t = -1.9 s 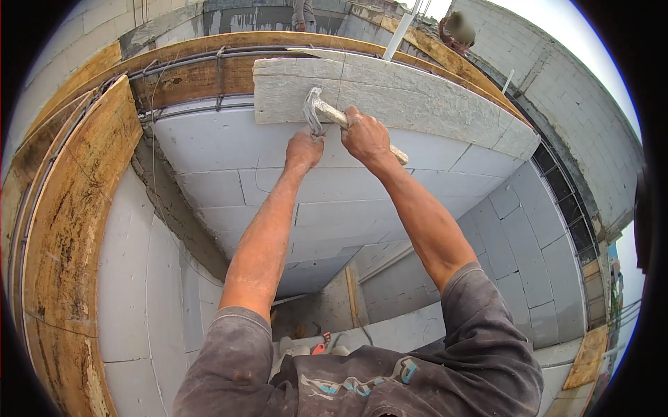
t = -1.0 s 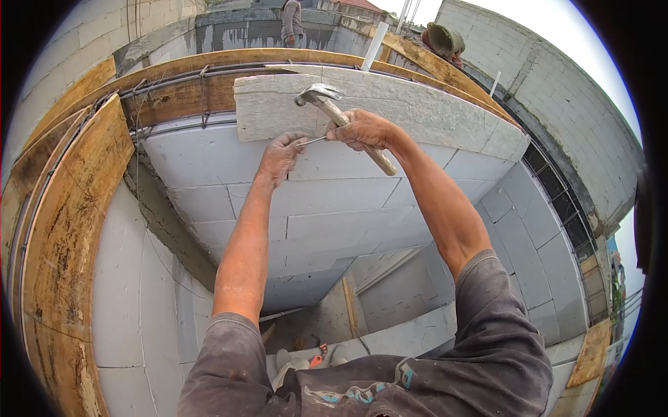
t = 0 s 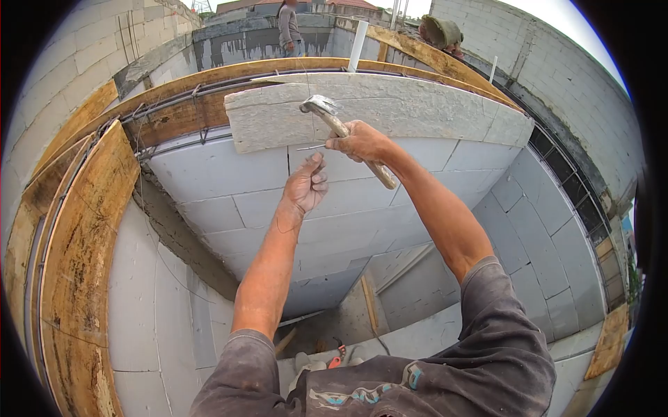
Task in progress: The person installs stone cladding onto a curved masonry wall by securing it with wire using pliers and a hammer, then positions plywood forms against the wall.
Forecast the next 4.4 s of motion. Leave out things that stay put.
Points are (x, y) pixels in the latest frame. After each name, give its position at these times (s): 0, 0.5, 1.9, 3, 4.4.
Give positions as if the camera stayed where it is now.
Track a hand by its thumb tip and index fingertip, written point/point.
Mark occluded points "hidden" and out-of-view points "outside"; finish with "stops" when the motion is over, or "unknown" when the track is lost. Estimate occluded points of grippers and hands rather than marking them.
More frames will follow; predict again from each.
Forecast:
claw hammer with wooden handle: (342, 130) (329, 149) (347, 190) (356, 213) (342, 172)
thin tie wire: (313, 136) (314, 115) (319, 134) (309, 131) (306, 130)
left hand: (315, 154)/(317, 158) (322, 149)/(331, 157) (321, 143)/(326, 145) (304, 138)/(308, 144) (307, 143)/(309, 151)
right hand: (328, 147)/(334, 147) (339, 159)/(338, 152) (333, 189)/(332, 186) (340, 211)/(341, 210) (349, 155)/(339, 156)

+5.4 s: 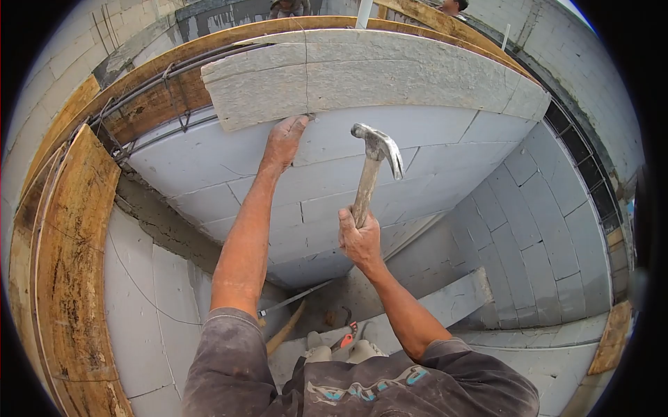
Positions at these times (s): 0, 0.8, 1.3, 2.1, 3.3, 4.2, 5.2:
claw hammer with wooden handle: (367, 181) (344, 169) (367, 202) (374, 201) (362, 202) (322, 164) (324, 163)
left hand: (307, 117)/(311, 122) (304, 117)/(308, 121) (304, 118)/(300, 133) (303, 119)/(294, 133) (298, 123)/(297, 133) (298, 127)/(299, 138) (297, 131)/(297, 139)
right hand: (340, 211)/(341, 215) (328, 189)/(335, 194) (337, 196)/(341, 198) (341, 192)/(345, 196) (334, 177)/(337, 179) (320, 176)/(326, 180) (321, 172)/(326, 177)

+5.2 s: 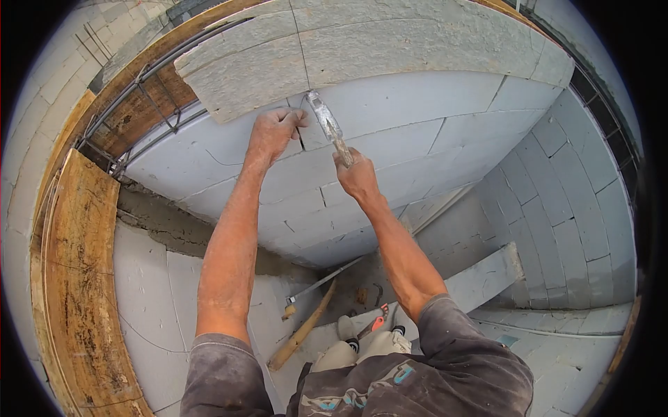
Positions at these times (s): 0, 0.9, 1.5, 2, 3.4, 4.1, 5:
claw hammer with wooden handle: (339, 145) (382, 180) (375, 167) (393, 171) (390, 39) (355, 31) (381, 44)
thin tie wire: (308, 85) (306, 93) (331, 149) (274, 91) (312, 44) (305, 41) (333, 50)
left hand: (302, 113)/(304, 122) (303, 115)/(304, 121) (313, 154)/(316, 158) (307, 109)/(282, 95) (306, 76)/(302, 65) (306, 75)/(303, 69) (311, 86)/(302, 83)
right hand: (338, 156)/(344, 161) (362, 192)/(367, 195) (348, 167)/(347, 164) (362, 171)/(362, 172) (351, 28)/(349, 35) (325, 21)/(309, 29) (348, 30)/(345, 28)

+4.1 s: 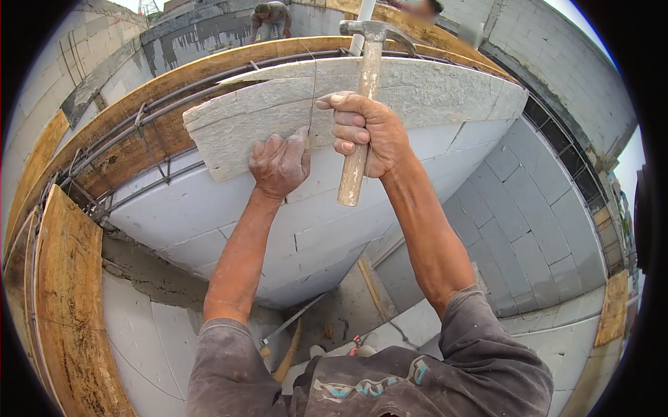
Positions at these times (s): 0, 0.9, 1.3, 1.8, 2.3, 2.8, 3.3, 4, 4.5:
claw hammer with wooden handle: (364, 111) (377, 118) (384, 84) (358, 137) (348, 122) (337, 126) (328, 121) (311, 107) (327, 108)
thin tie wire: (312, 108) (333, 118) (328, 140) (323, 123) (323, 118) (316, 113) (313, 93) (315, 80) hidden
left hand: (304, 139)/(302, 132) (307, 149)/(300, 145) (309, 157)/(306, 158) (302, 155)/(302, 151) (307, 152)/(306, 148) (311, 133)/(313, 124) (304, 126)/(315, 117) (303, 133)/(299, 120) (304, 141)/(315, 115)
right hand: (340, 98)/(322, 102) (353, 104)/(348, 99) (357, 74)/(343, 72) (335, 123)/(334, 115) (326, 128)/(321, 123) (317, 130)/(318, 124) (314, 131)/(319, 125) (321, 133)/(327, 127) (321, 129)/(328, 128)

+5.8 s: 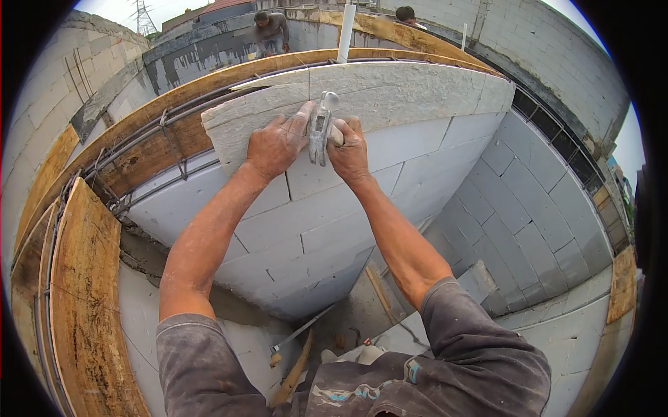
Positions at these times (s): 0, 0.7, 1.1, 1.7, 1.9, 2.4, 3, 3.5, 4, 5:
claw hammer with wooden handle: (332, 133) (320, 117) (334, 141) (332, 145) (323, 143) (324, 134) (326, 136) (325, 147) (315, 113) (360, 182)
thin tie wire: (310, 96) (308, 92) (311, 98) (311, 97) (311, 98) (311, 96) (310, 99) (311, 111) (303, 146) (307, 131)
left hand: (304, 139)/(307, 103) (302, 132)/(308, 104) (305, 137)/(310, 103) (301, 134)/(310, 103) (302, 135)/(311, 103) (307, 137)/(307, 103) (296, 134)/(303, 103) (285, 132)/(318, 104) (286, 139)/(304, 110) (284, 142)/(311, 107)
right hand: (327, 137)/(326, 118) (314, 122)/(320, 124) (319, 125)/(319, 131) (329, 136)/(325, 124) (329, 137)/(320, 125) (327, 127)/(321, 121) (309, 122)/(314, 124) (314, 128)/(319, 128) (313, 130)/(321, 121) (352, 166)/(348, 169)

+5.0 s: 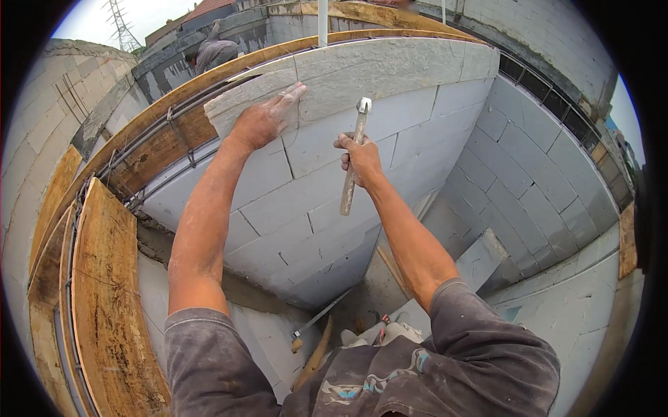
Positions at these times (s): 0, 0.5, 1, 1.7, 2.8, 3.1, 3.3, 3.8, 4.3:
claw hammer with wooden handle: (355, 152) (446, 373) (461, 353) (439, 303) stops
left hand: (279, 122)/(299, 88) (278, 117)/(279, 94) (323, 139)/(311, 123) (379, 345)/(367, 346) (386, 351)/(382, 358) (376, 362)/(376, 367) (377, 368)/(372, 372) (376, 354)/(372, 358) (380, 345)/(377, 350)
right hand: (343, 136)/(341, 139) (442, 377)/(445, 375) (461, 342)/(460, 345) (441, 315)/(442, 317) (434, 310)/(433, 311) (437, 308)/(436, 310) (445, 303)/(445, 305) (474, 283)/(476, 281) (461, 316)/(463, 313)

